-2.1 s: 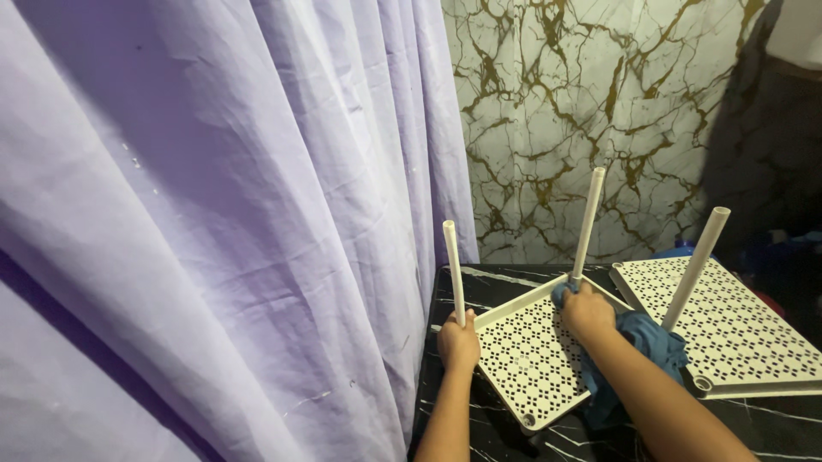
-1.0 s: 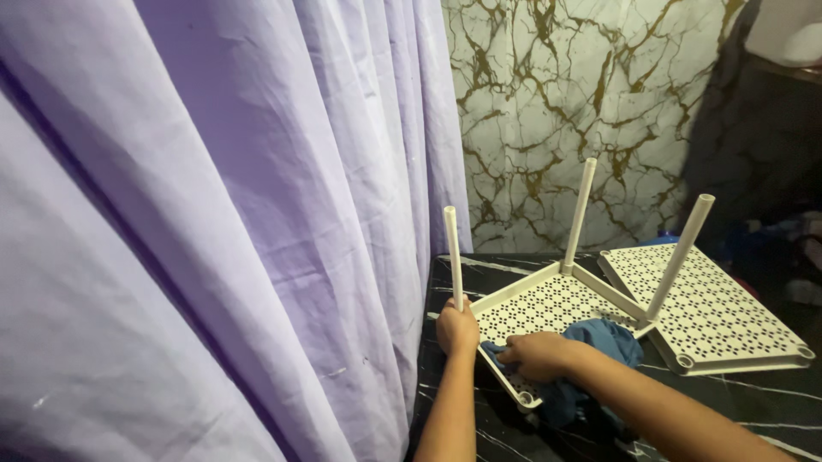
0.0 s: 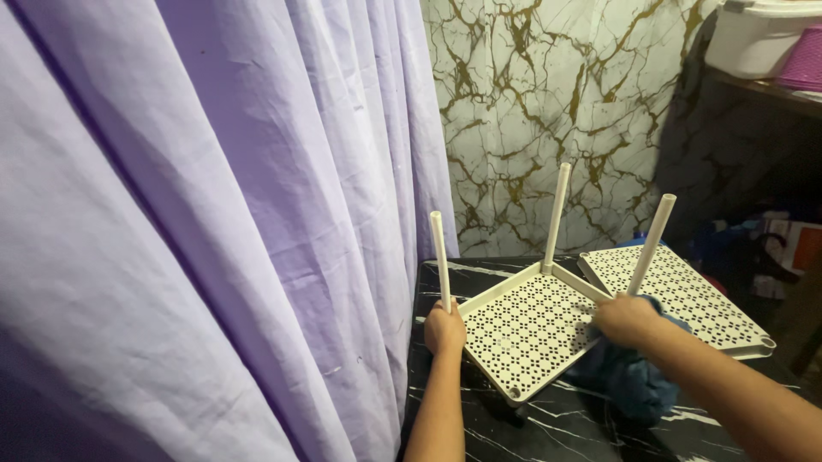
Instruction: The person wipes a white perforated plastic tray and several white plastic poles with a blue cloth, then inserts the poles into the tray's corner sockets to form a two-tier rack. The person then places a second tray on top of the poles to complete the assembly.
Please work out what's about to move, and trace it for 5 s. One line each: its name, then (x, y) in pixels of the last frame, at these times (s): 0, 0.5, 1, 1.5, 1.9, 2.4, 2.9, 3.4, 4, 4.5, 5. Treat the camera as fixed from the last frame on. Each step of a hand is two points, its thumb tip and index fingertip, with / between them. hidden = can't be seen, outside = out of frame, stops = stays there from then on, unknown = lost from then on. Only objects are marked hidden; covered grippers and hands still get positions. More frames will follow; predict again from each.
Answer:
white perforated wheeled tray with poles: (533, 330) (533, 324) (533, 331) (522, 332) (526, 335) (532, 325) (527, 307) (549, 304) (545, 306) stops
white perforated plastic tray: (674, 298) (674, 298) (674, 298) (674, 298) (674, 298) (674, 298) (674, 298) (676, 299) (678, 309) (690, 286) (691, 91)
blue cloth: (636, 366) (594, 365) (625, 367) (614, 334) (606, 332) (613, 382) (724, 448) stops
left hand: (453, 298)/(452, 306) (451, 295)/(450, 302) (454, 299)/(452, 306) (450, 299)/(450, 307) (449, 299)/(449, 306) (447, 299)/(447, 307) (468, 307)/(461, 314) (505, 279)/(480, 268) (487, 255)/(491, 254) (488, 257)/(492, 256) (494, 253)/(488, 230)
right hand: (606, 324)/(605, 325) (541, 383)/(524, 382) (569, 336)/(571, 330) (546, 303)/(546, 285) (520, 321)/(531, 308) (565, 357)/(547, 337) (684, 353)/(692, 315) (646, 333)/(645, 306) (673, 377)/(677, 364) (698, 329)/(702, 320) outside/(797, 123)

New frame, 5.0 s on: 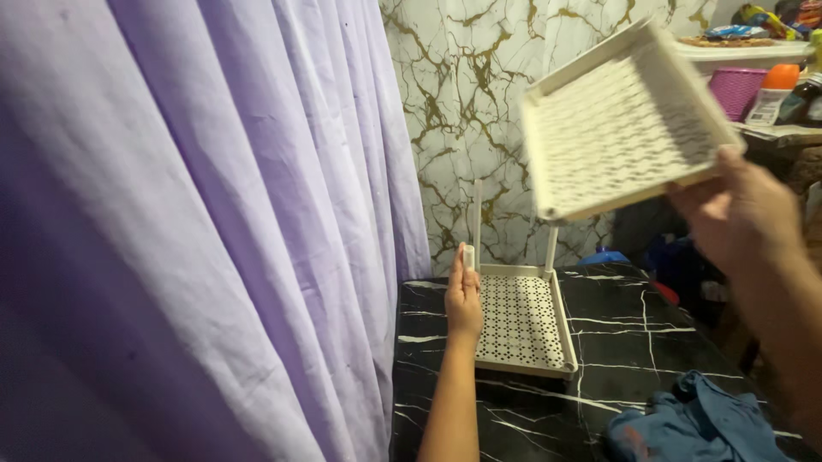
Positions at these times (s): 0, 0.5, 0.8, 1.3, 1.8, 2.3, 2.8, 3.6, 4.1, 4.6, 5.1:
white perforated wheeled tray with poles: (518, 321) (517, 321) (517, 322) (516, 320) (515, 326) (516, 328) (524, 349) (510, 334) (492, 330) (486, 325) (487, 317)
white perforated plastic tray: (623, 126) (529, 195) (525, 208) (524, 205) (521, 213) (525, 219) (525, 231) (518, 222) (493, 223) (483, 220) (485, 218)
left hand: (470, 271)/(464, 250) (463, 267)/(480, 271) (454, 261)/(479, 265) (450, 246)/(479, 272) (455, 242)/(474, 273) (452, 247)/(472, 256) (411, 248)/(425, 241) (472, 270)/(464, 249) (443, 266)/(445, 244) (428, 261)/(428, 234) (430, 263)/(420, 224)
right hand: (733, 153)/(707, 151) (608, 212)/(590, 209) (599, 232)/(586, 230) (596, 232)/(583, 232) (586, 242)/(571, 244) (603, 251)/(584, 251) (588, 253)/(588, 230) (620, 246)/(649, 205) (585, 259)/(589, 228) (569, 262)/(574, 241) (562, 267)/(573, 241)

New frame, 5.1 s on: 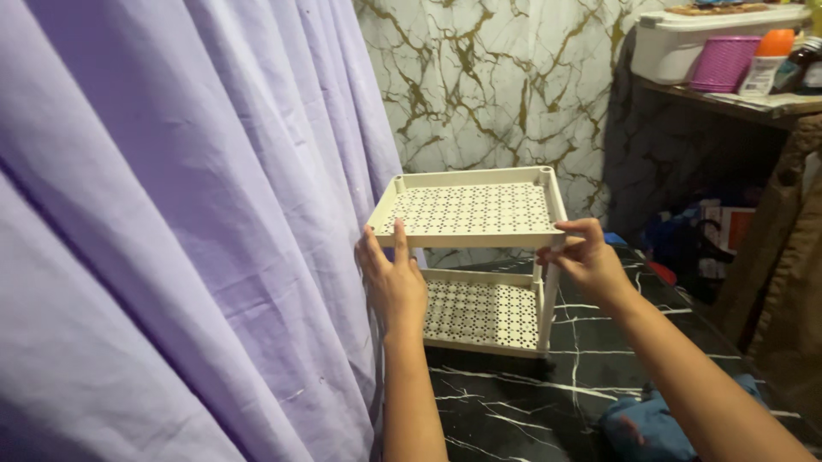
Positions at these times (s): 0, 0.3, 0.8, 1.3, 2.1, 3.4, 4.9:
white perforated wheeled tray with poles: (473, 313) (476, 317) (481, 325) (479, 314) (479, 313) (502, 298) (513, 306)
white perforated plastic tray: (467, 209) (469, 208) (473, 211) (466, 209) (470, 209) (495, 195) (498, 195)
left hand: (411, 259)/(398, 219) (466, 257)/(432, 217) (478, 256)/(472, 246) (455, 239)/(446, 249) (435, 237)/(428, 238) (432, 232)/(441, 232) (451, 246)/(467, 255)
right hand: (551, 257)/(562, 229) (552, 258)/(565, 230) (532, 292)/(535, 264) (549, 249)/(560, 204) (543, 259)/(547, 219) (558, 235)/(571, 210) (502, 242)/(498, 221)

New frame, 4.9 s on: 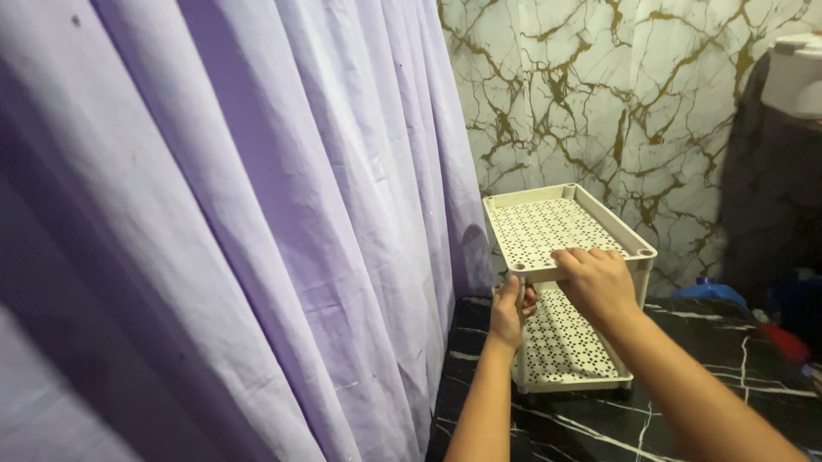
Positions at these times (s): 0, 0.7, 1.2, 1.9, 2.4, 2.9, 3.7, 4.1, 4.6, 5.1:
white perforated plastic tray: (560, 231) (563, 229) (565, 228) (576, 231) (576, 234) (559, 237) (587, 234) (599, 243) (585, 243) (585, 243)
left hand: (511, 275)/(526, 285) (501, 268)/(535, 287) (523, 262)/(534, 291) (631, 292)/(630, 267) (589, 289)/(605, 295) (486, 269)/(498, 288) (538, 287)/(540, 282) (505, 281)/(511, 280) (492, 288)/(505, 284) (486, 287)/(507, 293)
right hand: (559, 276)/(556, 256) (566, 279)/(573, 266) (569, 280)/(577, 271) (572, 297)/(575, 256) (584, 265)/(587, 269) (614, 280)/(603, 270) (542, 284)/(535, 264) (528, 287)/(505, 263) (516, 281)/(491, 258) (513, 288)/(493, 264)

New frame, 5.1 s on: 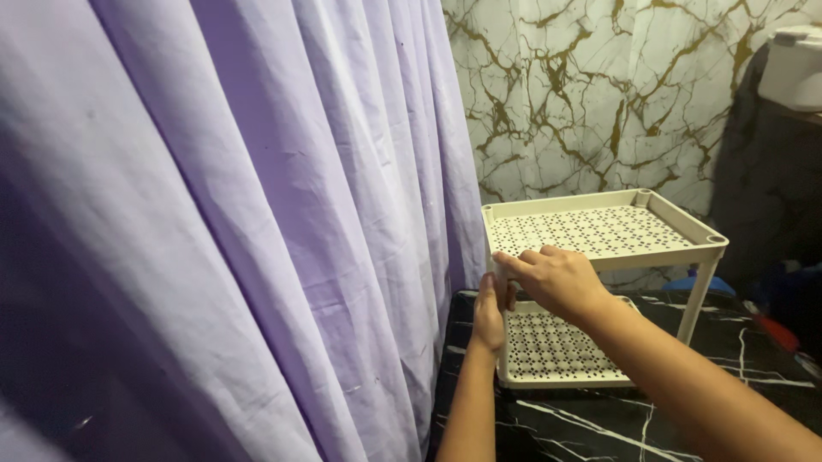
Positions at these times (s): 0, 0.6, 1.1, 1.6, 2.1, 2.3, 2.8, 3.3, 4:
white perforated wheeled tray with poles: (568, 346) (562, 329) (542, 328) (561, 339) (567, 343) (567, 340) (561, 340) (548, 341) (515, 331)
white perforated plastic tray: (595, 232) (564, 223) (549, 224) (567, 230) (579, 232) (575, 230) (561, 224) (553, 222) (512, 228)
left hand: (487, 278)/(510, 284) (483, 282)/(479, 266) (561, 298)/(555, 287) (549, 288)/(562, 289) (510, 278)/(515, 273) (509, 277)/(516, 273) (502, 277)/(514, 278) (486, 276)/(500, 289) (454, 276)/(467, 293)
right hand: (519, 279)/(498, 254) (656, 252)/(649, 232) (569, 269)/(582, 270) (554, 280)/(561, 274) (519, 282)/(509, 251) (521, 282)/(506, 253) (512, 281)/(496, 248) (507, 272)/(483, 248) (532, 279)/(518, 254)

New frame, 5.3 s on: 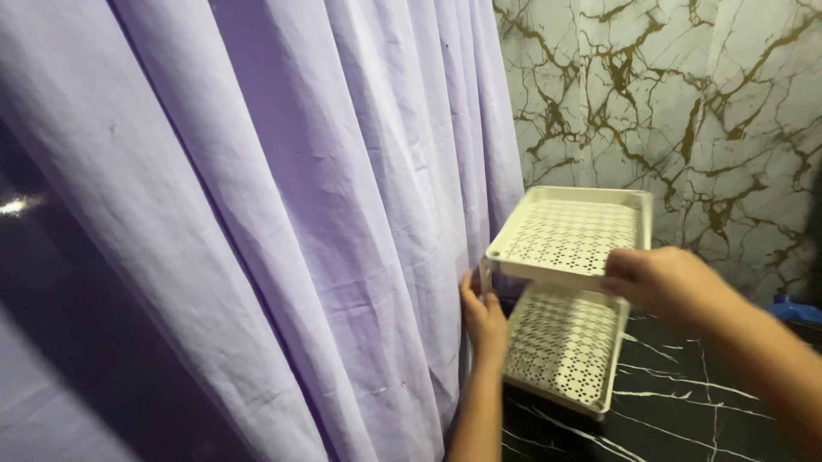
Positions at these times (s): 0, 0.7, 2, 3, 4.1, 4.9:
white perforated wheeled tray with poles: (564, 344) (604, 360) (626, 360) (614, 357) (596, 357) (587, 365)
white perforated plastic tray: (575, 236) (610, 246) (624, 240) (609, 238) (596, 241) (585, 240)
left hand: (493, 288)/(472, 272) (551, 293)/(509, 257) (599, 296)/(621, 293) (543, 293)/(556, 311) (525, 290)/(539, 296) (514, 294)/(525, 288)
right hand: (601, 285)/(605, 275) (733, 234)/(744, 215) (599, 299)/(603, 282) (603, 300)/(605, 283) (564, 288)/(583, 272) (548, 284)/(584, 280)

